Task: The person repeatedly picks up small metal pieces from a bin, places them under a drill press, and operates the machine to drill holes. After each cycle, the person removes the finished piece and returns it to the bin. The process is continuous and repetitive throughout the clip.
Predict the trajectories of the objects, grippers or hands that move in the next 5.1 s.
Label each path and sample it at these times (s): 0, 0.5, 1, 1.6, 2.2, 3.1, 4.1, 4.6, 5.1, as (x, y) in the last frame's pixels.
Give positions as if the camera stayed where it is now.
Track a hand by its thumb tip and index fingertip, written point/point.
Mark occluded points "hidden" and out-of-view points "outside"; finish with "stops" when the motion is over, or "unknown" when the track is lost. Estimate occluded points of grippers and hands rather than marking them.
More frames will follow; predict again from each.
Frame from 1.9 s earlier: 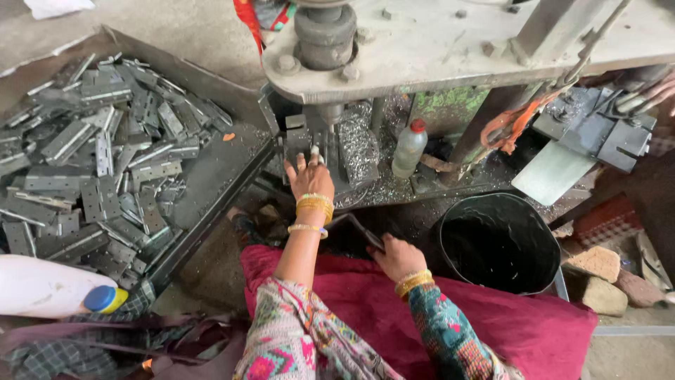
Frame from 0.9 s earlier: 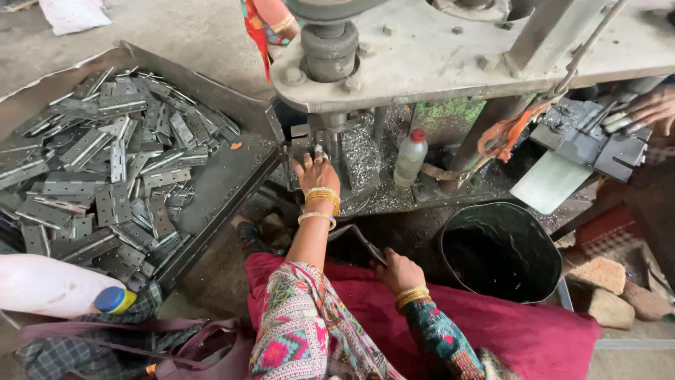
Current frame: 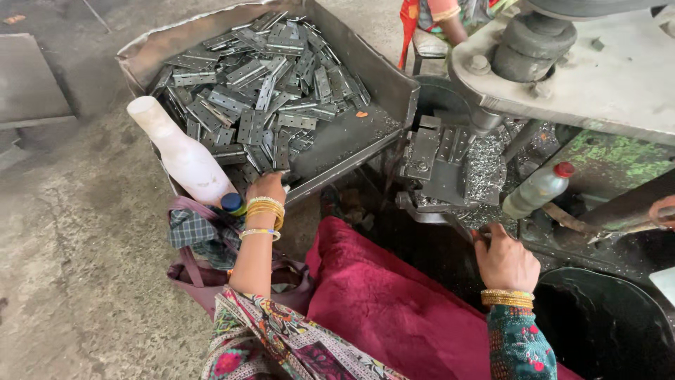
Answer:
bent metal drill press lever: (460, 228) (463, 229) (460, 223) (476, 222) (467, 232) (456, 243) (459, 242) (457, 253) (453, 256)
steel hinge: hidden (302, 140) (290, 131) (451, 183) (480, 211) (445, 170) (452, 154) (453, 152) (451, 146)
left hand: (277, 182)/(279, 174) (315, 160)/(315, 161) (296, 138)/(290, 132) (448, 192)/(448, 176) (464, 212)/(466, 203) (442, 180)/(439, 171) (443, 170)/(445, 158) (446, 167)/(443, 156) (443, 169)/(441, 162)
right hand: (474, 232)/(490, 227) (479, 233)/(495, 236) (478, 232)/(493, 234) (475, 231)/(500, 221) (491, 229)/(497, 215) (459, 266)/(474, 263) (460, 264)/(474, 272) (458, 268)/(475, 273) (453, 277)/(467, 282)

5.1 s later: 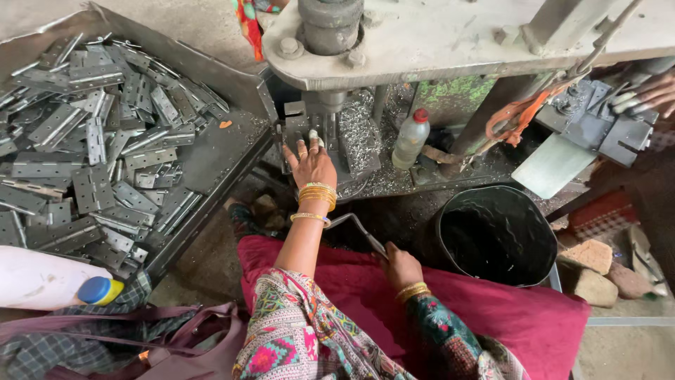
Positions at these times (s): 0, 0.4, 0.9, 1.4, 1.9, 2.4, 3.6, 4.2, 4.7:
bent metal drill press lever: (367, 234) (368, 227) (363, 213) (364, 213) (361, 219) (362, 218) (359, 219) (361, 230) (366, 233)
steel hinge: (324, 133) (327, 129) (333, 155) (330, 139) (326, 150) (328, 149) (325, 154) (322, 147) (324, 136)
left hand: (325, 159)/(322, 152) (322, 149)/(320, 138) (345, 181)/(325, 166) (342, 155)/(335, 149) (336, 172)/(327, 152) (329, 173)/(321, 153) (321, 175)/(317, 168) (320, 166)/(316, 153) (323, 155)/(318, 147)
right hand: (374, 254)/(387, 252) (374, 243)/(390, 243) (370, 229)/(384, 222) (372, 228)/(386, 222) (370, 232)/(383, 225) (367, 241)/(383, 228) (367, 239)/(382, 237) (371, 244)/(383, 235) (373, 248)/(385, 239)

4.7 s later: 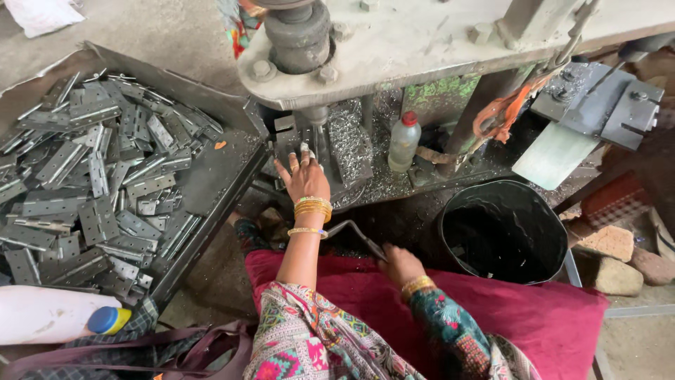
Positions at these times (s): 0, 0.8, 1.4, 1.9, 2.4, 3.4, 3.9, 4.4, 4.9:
bent metal drill press lever: (366, 240) (371, 234) (353, 215) (353, 216) (360, 212) (367, 240) (364, 239) (363, 237) (359, 228)
steel hinge: hidden hidden (173, 232) (187, 207) (323, 172) (317, 165) (316, 163) (313, 155) (313, 141)
steel hinge: hidden hidden (194, 222) (202, 195) (193, 216) stops
left hand: (316, 165)/(311, 158) (321, 160)/(317, 143) (177, 235)/(173, 225) (201, 211)/(192, 204) (343, 183)/(328, 168) (319, 181)/(314, 174) (321, 177)/(312, 169) (316, 177)/(311, 167) (311, 166)/(309, 155)
right hand: (374, 254)/(385, 244) (383, 257)/(391, 244) (365, 210)/(378, 205) (365, 215)/(379, 214) (366, 217)/(381, 213) (386, 257)/(389, 251) (372, 254)/(388, 252) (375, 257)/(388, 252) (372, 250)/(389, 250)

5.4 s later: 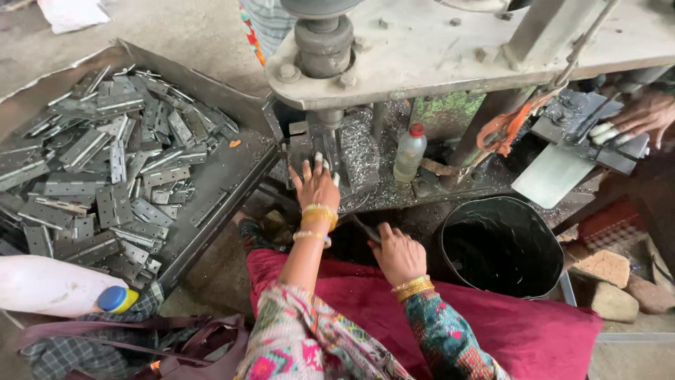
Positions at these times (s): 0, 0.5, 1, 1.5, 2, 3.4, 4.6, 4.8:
bent metal drill press lever: (364, 228) (363, 223) (367, 222) (362, 229) (367, 230) (372, 229) (358, 210) (361, 207)
steel hinge: (328, 158) (329, 147) (329, 159) (325, 167) (325, 154) (327, 136) stops
steel hinge: (209, 208) (209, 208) (209, 208) (209, 208) (209, 208) (209, 208) (320, 169) (328, 170)
left hand: (334, 174)/(324, 162) (342, 171)/(340, 161) (335, 177)/(327, 168) (325, 186)/(322, 174) (324, 177)/(324, 173) (292, 168)/(287, 155) (336, 181)/(330, 166) (338, 186)/(332, 175)
right hand: (373, 243)/(387, 236) (371, 232)/(383, 226) (369, 242)/(386, 230) (371, 249)/(387, 247) (376, 251)/(390, 250) (381, 244)/(391, 231) (369, 213)/(382, 209) (370, 215)/(385, 211)

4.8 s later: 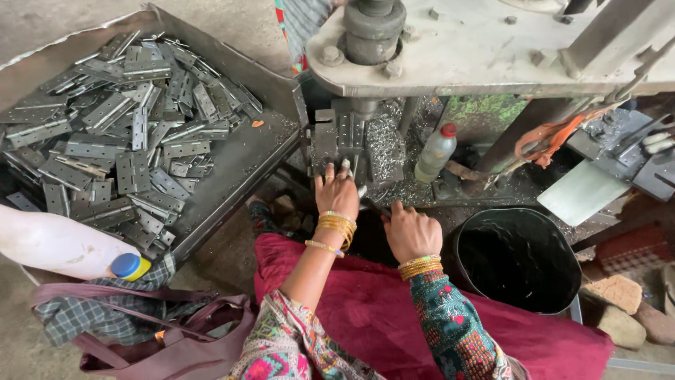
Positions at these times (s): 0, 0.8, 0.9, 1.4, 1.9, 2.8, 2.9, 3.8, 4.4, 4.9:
bent metal drill press lever: (377, 208) (376, 244) (379, 240) (377, 236) (378, 242) (371, 212) (371, 208) (375, 233) (374, 235) (373, 242)
steel hinge: (349, 167) (341, 152) (346, 148) (344, 141) (346, 137) (347, 158) (346, 168) (345, 159) (344, 156) (341, 162)
left hand: (354, 184)/(350, 172) (343, 171)/(339, 160) (343, 174)/(339, 164) (339, 164)/(337, 157) (340, 158)/(339, 148) (355, 182)/(348, 169) (347, 199)/(342, 177) (343, 182)/(338, 175) (345, 183)/(339, 169) (345, 182)/(336, 176)
right hand: (385, 218)/(401, 215) (381, 260)/(394, 255) (380, 262)/(393, 259) (378, 263)/(391, 258) (379, 269)/(394, 262) (378, 213)/(391, 211) (379, 212)/(392, 210) (379, 256)/(393, 253) stops

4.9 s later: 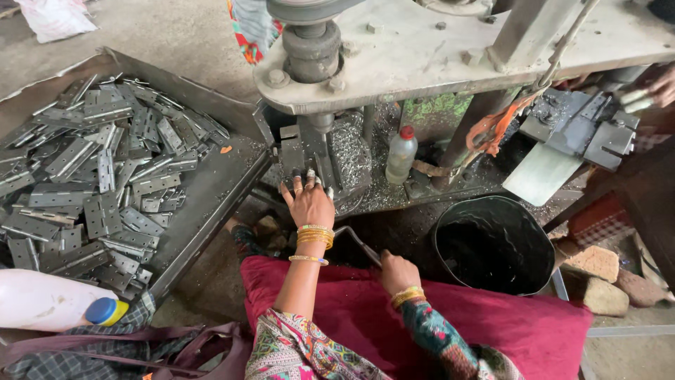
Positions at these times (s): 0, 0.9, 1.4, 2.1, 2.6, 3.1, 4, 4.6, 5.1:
bent metal drill press lever: (362, 245) (360, 239) (359, 241) (356, 244) (364, 240) (350, 216) stops
steel hinge: (319, 170) (318, 164) (316, 157) stops
steel hinge: (81, 260) (81, 260) (81, 260) (81, 260) (81, 260) (81, 260) (81, 260) (93, 251) (118, 241)
left hand: (327, 188)/(318, 184) (317, 188)/(318, 181) (312, 182)/(314, 176) (312, 169)/(310, 158) (322, 177)/(317, 160) (174, 236)/(137, 239) (177, 240)/(130, 231) (179, 239)/(132, 237) (176, 236)/(152, 230)
right hand: (368, 259)/(383, 256) (366, 256)/(382, 252) (365, 260)/(380, 255) (365, 264)/(374, 254) (375, 262)/(387, 248) (365, 198)/(379, 205) (368, 201)/(383, 209) stops

